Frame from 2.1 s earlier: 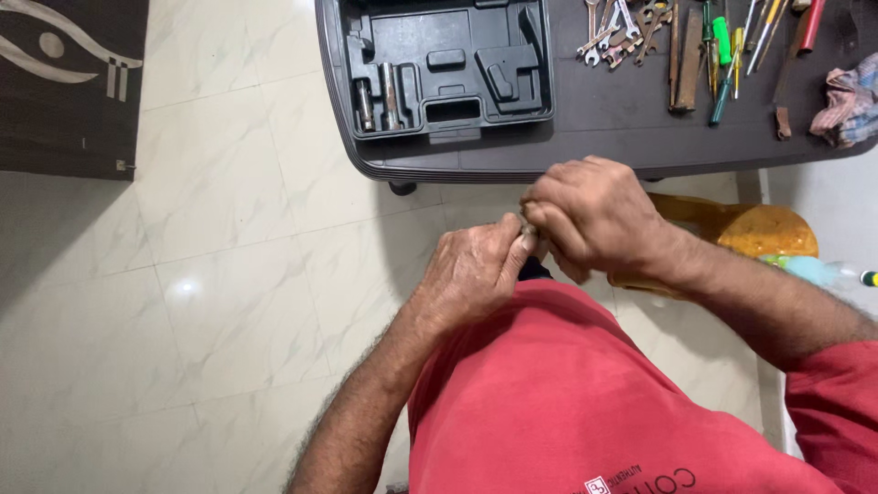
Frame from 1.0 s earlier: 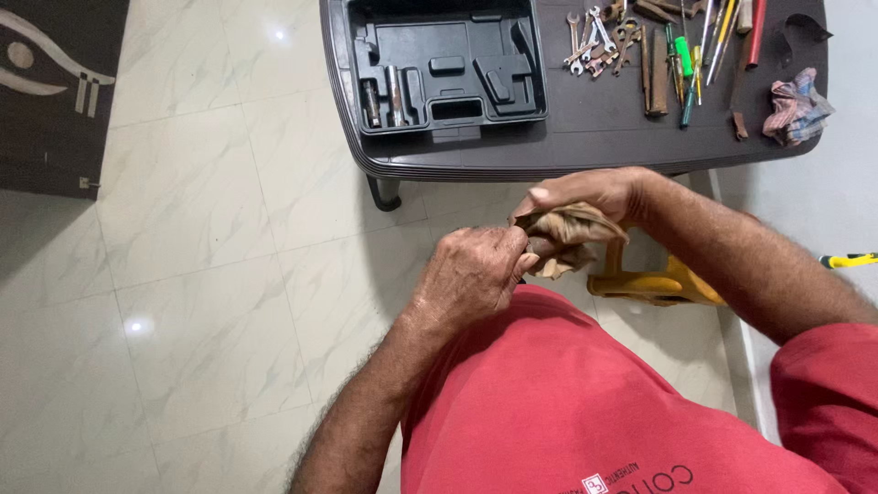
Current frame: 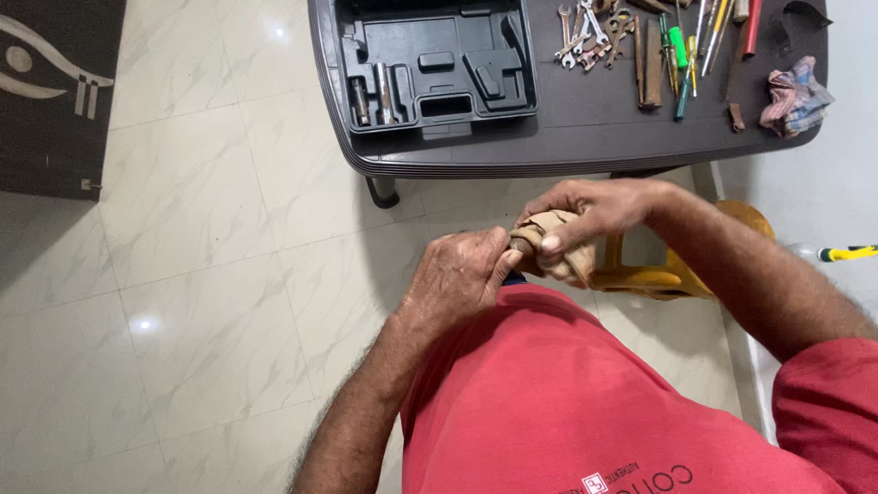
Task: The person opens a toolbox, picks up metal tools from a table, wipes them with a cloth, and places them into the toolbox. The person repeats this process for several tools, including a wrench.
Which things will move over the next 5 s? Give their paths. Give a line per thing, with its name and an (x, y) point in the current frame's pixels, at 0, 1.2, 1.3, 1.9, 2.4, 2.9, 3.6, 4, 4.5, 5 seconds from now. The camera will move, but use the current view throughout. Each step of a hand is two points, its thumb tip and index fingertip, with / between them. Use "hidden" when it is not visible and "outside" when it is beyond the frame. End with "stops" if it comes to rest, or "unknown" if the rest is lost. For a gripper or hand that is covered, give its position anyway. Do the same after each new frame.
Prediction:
rusty metal tube socket: (519, 247) (509, 239) (508, 238) (479, 208) (477, 212) (473, 217) (495, 218) (506, 219) hidden hidden
tan cleaning cloth: (556, 243) (525, 239) (548, 244) (558, 211) (547, 205) (679, 181) (511, 225) (526, 194) (512, 205) (478, 195)
left hand: (516, 251)/(495, 259) (500, 236)/(486, 247) (504, 240)/(491, 243) (457, 214)/(450, 237) (452, 219)/(446, 244) (452, 221)/(445, 248) (484, 221)/(487, 236) (488, 217)/(486, 238) (462, 193)/(467, 207) (506, 221)/(500, 230)
right hand: (544, 258)/(519, 250) (524, 278)/(516, 242) (520, 269)/(508, 238) (566, 201)/(546, 171) (566, 204)/(574, 196) (684, 170)/(695, 171) (531, 270)/(535, 265) (592, 165)/(590, 174) (605, 258)/(608, 258) (506, 225)/(496, 186)

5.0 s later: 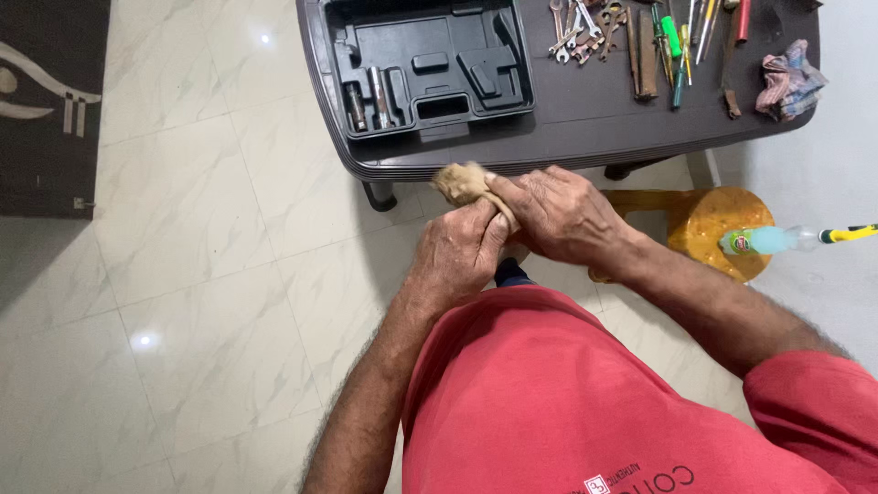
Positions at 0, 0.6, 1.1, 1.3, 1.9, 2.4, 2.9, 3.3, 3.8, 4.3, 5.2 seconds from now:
rusty metal tube socket: hidden hidden (489, 208) hidden hidden hidden (467, 148) (480, 183) (530, 173) (541, 158) (564, 152)
tan cleaning cloth: (475, 191) (502, 218) (539, 153) (504, 219) (507, 211) (509, 174) (481, 163) (487, 185) (497, 181) (521, 173) (550, 167)
left hand: (503, 216)/(498, 226) (488, 215)/(484, 217) (473, 204)/(459, 232) (482, 205)/(476, 230) (475, 210)/(466, 162) (495, 199)/(467, 137) (440, 152)/(481, 145) (509, 195)/(488, 192) (523, 181)/(499, 175) (522, 186)/(511, 170) (569, 172)/(544, 171)
right hand: (503, 221)/(492, 181) (509, 228)/(518, 216) (571, 166)/(556, 161) (499, 248)/(505, 210) (531, 148)/(503, 157) (506, 191)/(512, 147) (503, 180)/(482, 164) (542, 173)/(527, 126) (525, 164)/(541, 165) (565, 159)/(548, 136) (568, 166)/(577, 141)

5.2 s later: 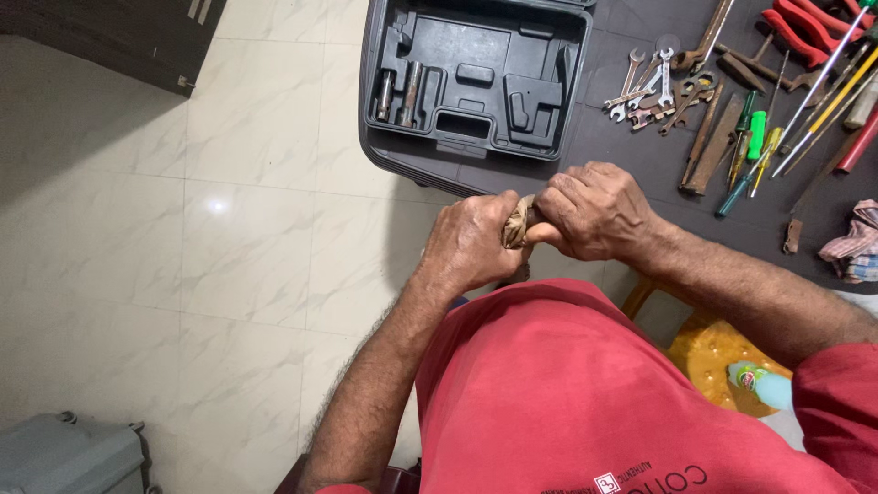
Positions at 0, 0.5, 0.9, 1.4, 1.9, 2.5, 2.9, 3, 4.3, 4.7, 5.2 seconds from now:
rusty metal tube socket: (532, 215) (528, 211) (525, 187) (515, 171) (512, 166) (518, 168) (516, 158) (516, 168) (514, 167) (573, 109) (532, 159)
tan cleaning cloth: (514, 224) (509, 220) (508, 192) (495, 183) (497, 179) (498, 178) (498, 175) (498, 177) (494, 175) (487, 167) (484, 164)
left hand: (532, 236)/(506, 225) (508, 244)/(501, 216) (503, 209)/(495, 185) (496, 210)/(488, 178) (500, 208)/(494, 191) (493, 202)/(495, 184) (491, 200)/(496, 179) (495, 199)/(497, 179) (492, 201)/(490, 181) (484, 193)/(481, 172) (489, 199)/(484, 157)
right hand: (521, 234)/(552, 208) (532, 219)/(537, 200) (526, 172)/(541, 208) (512, 179)/(534, 172) (527, 177)/(518, 159) (527, 180)/(523, 143) (524, 177)/(525, 149) (525, 168)/(523, 141) (522, 185)/(519, 149) (608, 106)/(602, 81) (544, 165)/(530, 146)

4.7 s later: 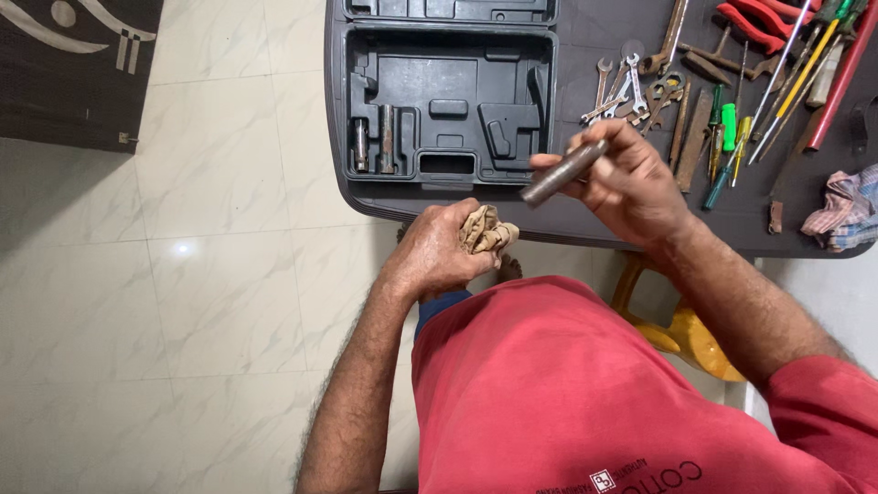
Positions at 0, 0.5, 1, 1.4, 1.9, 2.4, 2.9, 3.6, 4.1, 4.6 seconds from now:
rusty metal tube socket: (564, 173) (527, 215) (516, 225) (505, 223) (504, 221) (505, 220) (504, 223) (502, 225) (505, 226) (530, 197)
tan cleaning cloth: (484, 231) (480, 225) (503, 236) (489, 234) (488, 232) (489, 230) (488, 231) (485, 232) (485, 233) (461, 215)
left hand: (487, 259)/(479, 235) (492, 262)/(478, 215) (514, 269)/(496, 228) (507, 261)/(491, 242) (501, 257)/(487, 238) (496, 255)/(485, 234) (496, 253)/(484, 230) (489, 256)/(479, 236) (489, 258)/(480, 236) (486, 233)/(470, 215)
right hand: (599, 169)/(589, 144) (542, 221)/(523, 200) (510, 211)/(521, 215) (526, 214)/(511, 187) (516, 209)/(505, 183) (523, 220)/(514, 208) (522, 217)/(514, 215) (520, 250)/(514, 211) (518, 251)/(507, 196) (552, 209)/(544, 184)

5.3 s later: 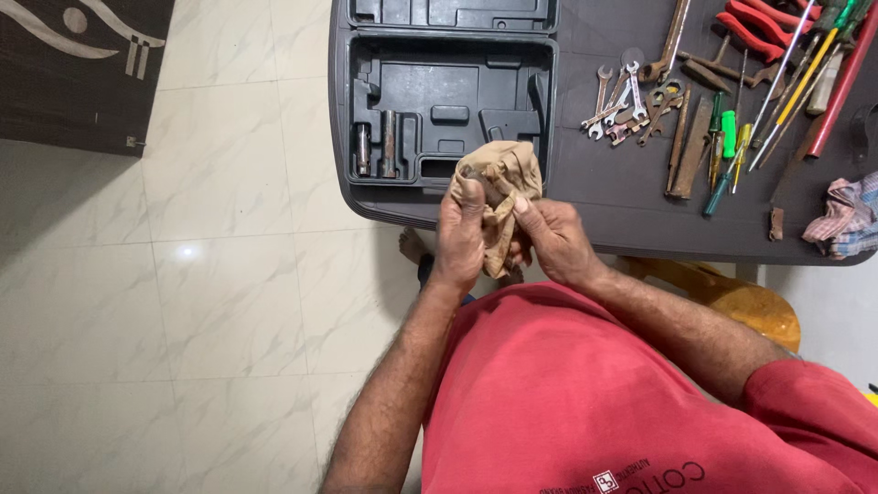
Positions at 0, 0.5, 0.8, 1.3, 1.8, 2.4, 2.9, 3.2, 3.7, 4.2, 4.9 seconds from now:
rusty metal tube socket: (495, 191) (487, 197) (486, 195) (496, 195) (517, 161) (535, 134) (668, 177) (674, 201) (655, 224) (661, 214) (452, 179)
tan cleaning cloth: (499, 196) (496, 188) (491, 184) (501, 185) (496, 209) (527, 190) (574, 207) (603, 179) (596, 167) stops
left hand: (468, 182)/(497, 166) (498, 190)/(491, 173) (481, 175)/(485, 165) (497, 177)/(498, 163) (471, 175)/(505, 164) (535, 200)/(544, 195) (575, 182)/(581, 189) (608, 164)/(600, 151) (534, 229)/(519, 215) (539, 233)/(525, 208) (440, 200)/(444, 195)
right hand: (520, 207)/(507, 231) (503, 227)/(518, 208) (505, 227)/(515, 200) (515, 220)/(529, 205) (526, 193)/(540, 181) (552, 155)/(552, 169) (641, 180)/(639, 174) (646, 196)/(652, 203) (639, 216)/(656, 225) (639, 208)/(655, 205) (459, 176)/(458, 158)

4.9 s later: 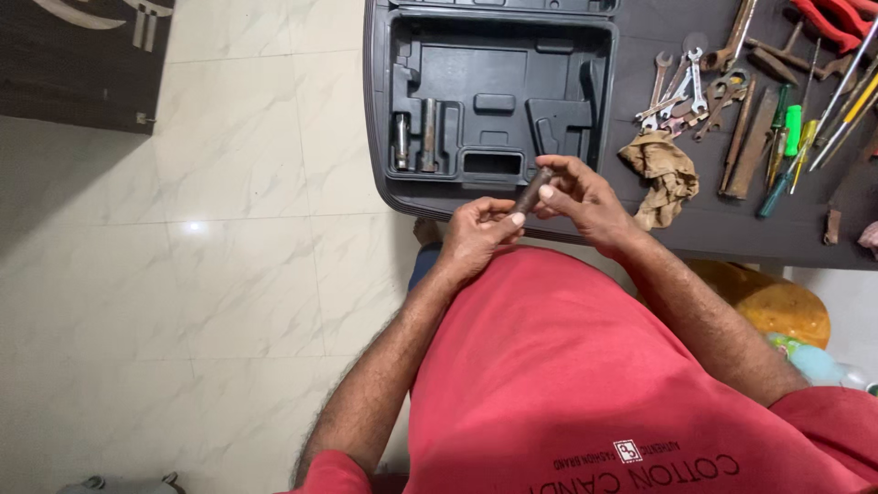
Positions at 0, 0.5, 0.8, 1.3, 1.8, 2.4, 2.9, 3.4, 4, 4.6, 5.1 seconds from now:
rusty metal tube socket: (532, 193) (442, 198) (445, 159) (436, 132) (434, 138) (432, 144) (434, 137) stops
left hand: (520, 217)/(518, 208) (441, 183)/(436, 176) (432, 146)/(426, 133) (406, 146)/(406, 138) (396, 146)/(391, 121) (428, 159)/(437, 94) (427, 168)/(440, 98) (419, 166)/(426, 97) (404, 161)/(402, 113) stops
right hand: (544, 193)/(539, 171) (449, 215)/(463, 214) (433, 172)/(451, 182) (430, 146)/(452, 153) (447, 152)/(468, 147) (440, 168)/(435, 113) (436, 168)/(440, 114) (436, 168)/(442, 111) (439, 165)/(439, 114) (431, 157)/(440, 105) (438, 137)/(454, 95)

